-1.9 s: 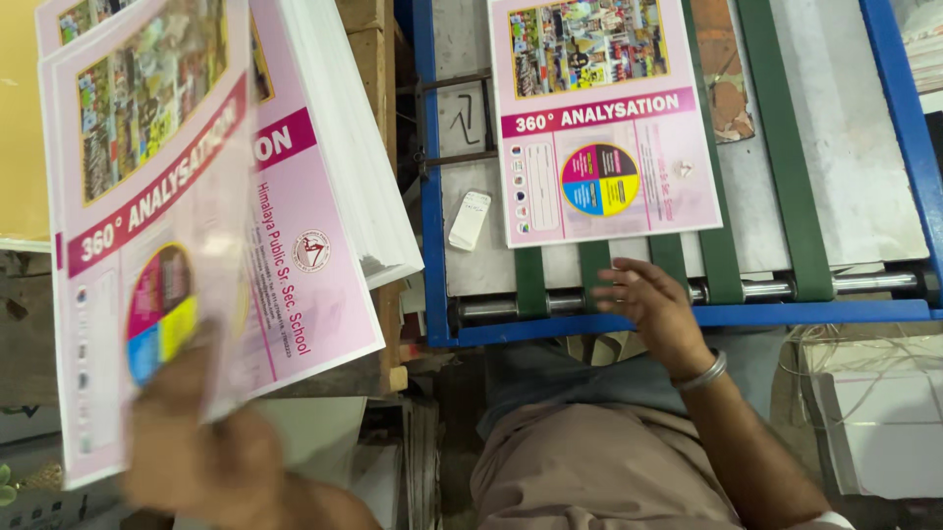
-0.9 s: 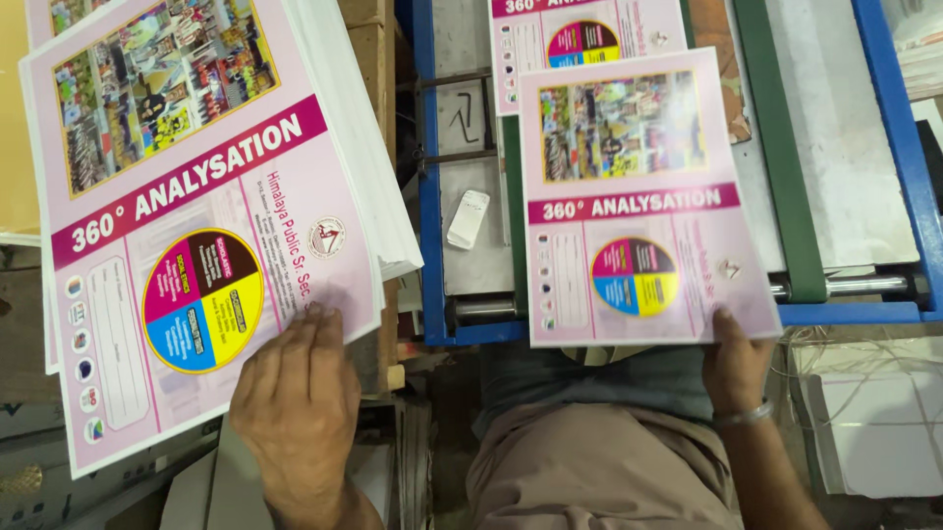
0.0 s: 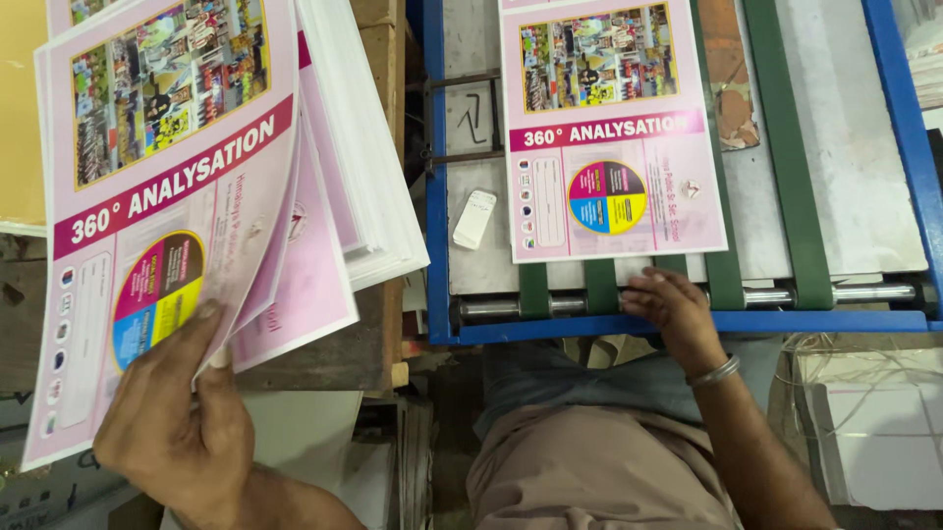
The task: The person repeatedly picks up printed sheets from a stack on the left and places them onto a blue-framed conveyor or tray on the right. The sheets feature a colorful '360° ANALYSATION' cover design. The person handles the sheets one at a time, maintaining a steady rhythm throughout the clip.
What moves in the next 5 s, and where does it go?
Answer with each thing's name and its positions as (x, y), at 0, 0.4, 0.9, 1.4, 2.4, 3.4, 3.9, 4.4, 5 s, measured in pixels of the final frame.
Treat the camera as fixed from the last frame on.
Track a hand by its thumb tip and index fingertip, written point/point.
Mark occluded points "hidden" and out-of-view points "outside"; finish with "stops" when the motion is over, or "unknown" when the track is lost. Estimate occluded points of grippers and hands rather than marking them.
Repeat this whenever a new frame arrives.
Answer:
pink printed cover sheet: (174, 191) (132, 218) (462, 154) (628, 202) (583, 64) (583, 64) hidden hidden hidden
pink printed cover sheet: hidden (282, 209) (282, 209) (210, 192) (334, 198) (615, 207) (607, 129) stops
pink printed cover sheet: hidden hidden hidden hidden (125, 242) (198, 177) (203, 180) (391, 155) (655, 203)
left hand: (245, 350)/(237, 311) (188, 326)/(184, 298) (440, 386)/(414, 345) (339, 340)/(338, 314) (510, 370)/(490, 309) (345, 321)/(331, 281) (319, 336)/(317, 289) (542, 383)/(525, 326) (343, 256)/(308, 218)
right hand: (658, 275)/(645, 269) (615, 275)/(592, 257) (636, 244)/(637, 212) (721, 307)/(730, 289) (563, 335)/(533, 281) (711, 322)/(718, 305) (675, 270)/(664, 266) (585, 309)/(574, 265) (753, 313)/(765, 285)

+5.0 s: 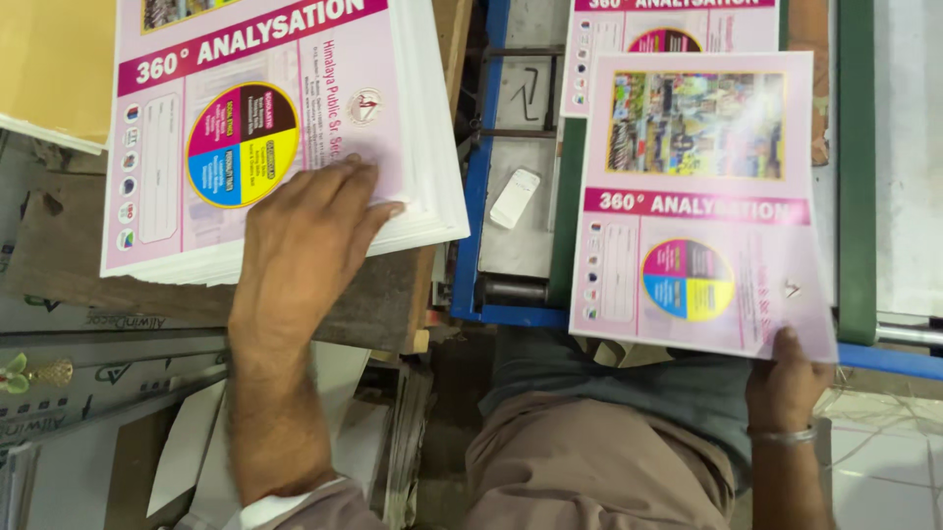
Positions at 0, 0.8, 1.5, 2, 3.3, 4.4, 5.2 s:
pink printed cover sheet: (700, 203) (665, 158) (688, 50) (688, 50) hidden hidden hidden
pink printed cover sheet: (253, 74) (295, 86) (434, 114) (698, 144) (672, 96) (672, 96) hidden
pink printed cover sheet: hidden hidden (216, 110) (293, 94) (308, 98) (691, 187) (773, 32)
pink printed cover sheet: hidden hidden hidden hidden (428, 177) (320, 81) (333, 96)
left hand: (403, 196)/(376, 152) (388, 237)/(389, 209) (573, 313)/(557, 248) (403, 268)/(405, 229) (377, 271)/(364, 220) (393, 258)/(396, 229) (377, 283)/(377, 236)
right hand: (781, 328)/(797, 302) (740, 271)/(744, 265) (595, 276)/(581, 232) (754, 263)/(765, 254) (663, 272)/(644, 256) (746, 336)/(751, 323) (690, 272)/(681, 259)

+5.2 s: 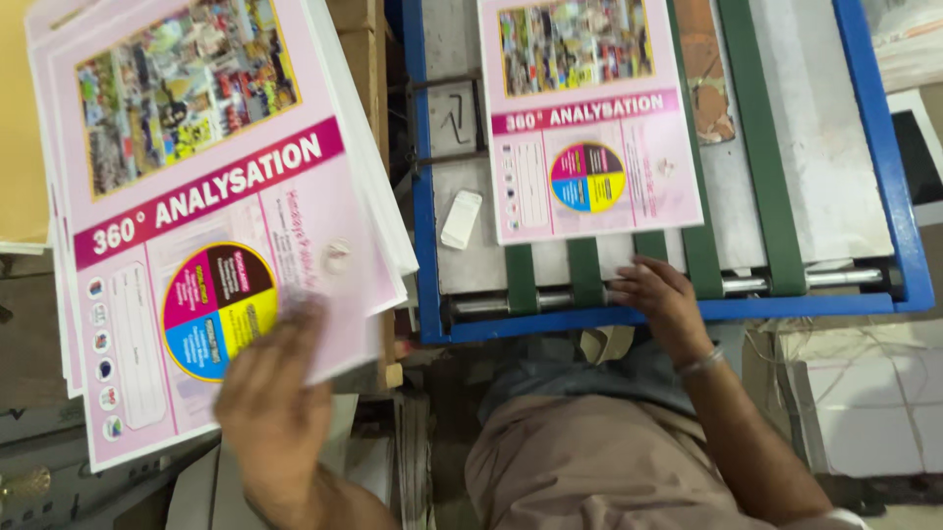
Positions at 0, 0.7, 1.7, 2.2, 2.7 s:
pink printed cover sheet: (214, 199) (541, 137) (600, 128) (572, 79) (572, 79)
pink printed cover sheet: hidden (188, 177) (226, 179) (216, 172) (531, 116)
pink printed cover sheet: hidden hidden hidden (74, 262) (182, 187)
left hand: (317, 355)/(308, 309) (379, 321)/(345, 278) (372, 352)/(349, 299) (363, 352)/(341, 289) (385, 342)/(346, 297)
right hand: (641, 269)/(631, 256) (679, 230)/(682, 213) (694, 231)/(702, 231) (618, 266)/(593, 240) (672, 216)/(673, 196)

